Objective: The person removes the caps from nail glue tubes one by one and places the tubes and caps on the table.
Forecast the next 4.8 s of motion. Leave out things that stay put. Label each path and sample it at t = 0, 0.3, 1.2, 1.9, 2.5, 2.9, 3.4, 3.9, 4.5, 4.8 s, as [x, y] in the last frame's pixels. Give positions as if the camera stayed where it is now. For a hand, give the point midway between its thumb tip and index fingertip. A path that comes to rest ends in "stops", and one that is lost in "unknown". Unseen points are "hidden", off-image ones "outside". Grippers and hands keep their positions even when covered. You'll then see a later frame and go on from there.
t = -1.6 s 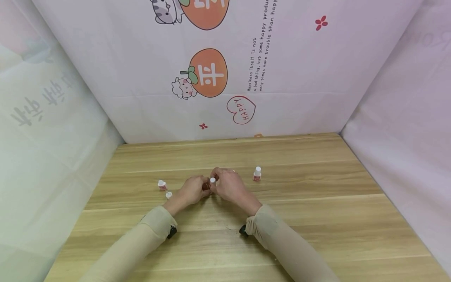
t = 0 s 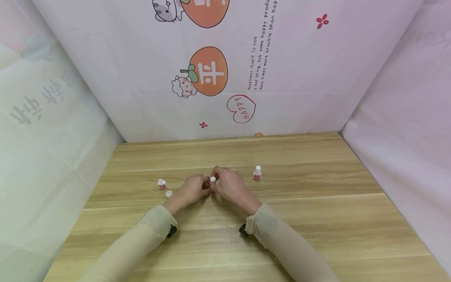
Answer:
small nail glue bottle with pink label: [212, 186] [212, 186] [212, 186] [210, 185] [201, 183] [196, 181] [189, 182] [183, 182] stops
white glue cap with brush: [213, 179] [213, 178] [217, 171] [222, 168] [220, 173] [220, 176] [218, 179] [213, 185] [208, 190] [205, 192]
left hand: [216, 188] [216, 188] [215, 190] [213, 189] [204, 186] [198, 185] [194, 184] [187, 184] [187, 183] [186, 180]
right hand: [216, 181] [216, 180] [219, 170] [222, 169] [221, 174] [220, 176] [219, 180] [215, 186] [208, 191] [206, 191]

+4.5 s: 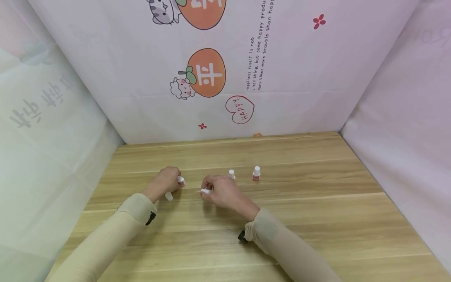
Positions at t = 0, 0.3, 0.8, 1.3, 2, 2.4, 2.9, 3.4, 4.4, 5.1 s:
white glue cap with brush: [206, 191] [204, 192] [199, 193] [187, 193] [182, 193] stops
left hand: [186, 184] [185, 181] [178, 176] [173, 174] [172, 175] [173, 175] [180, 174] [188, 176] [204, 177] [217, 180]
right hand: [207, 192] [205, 192] [200, 193] [190, 193] [186, 193] [187, 191] [197, 190] [202, 188] [220, 186] [230, 182]

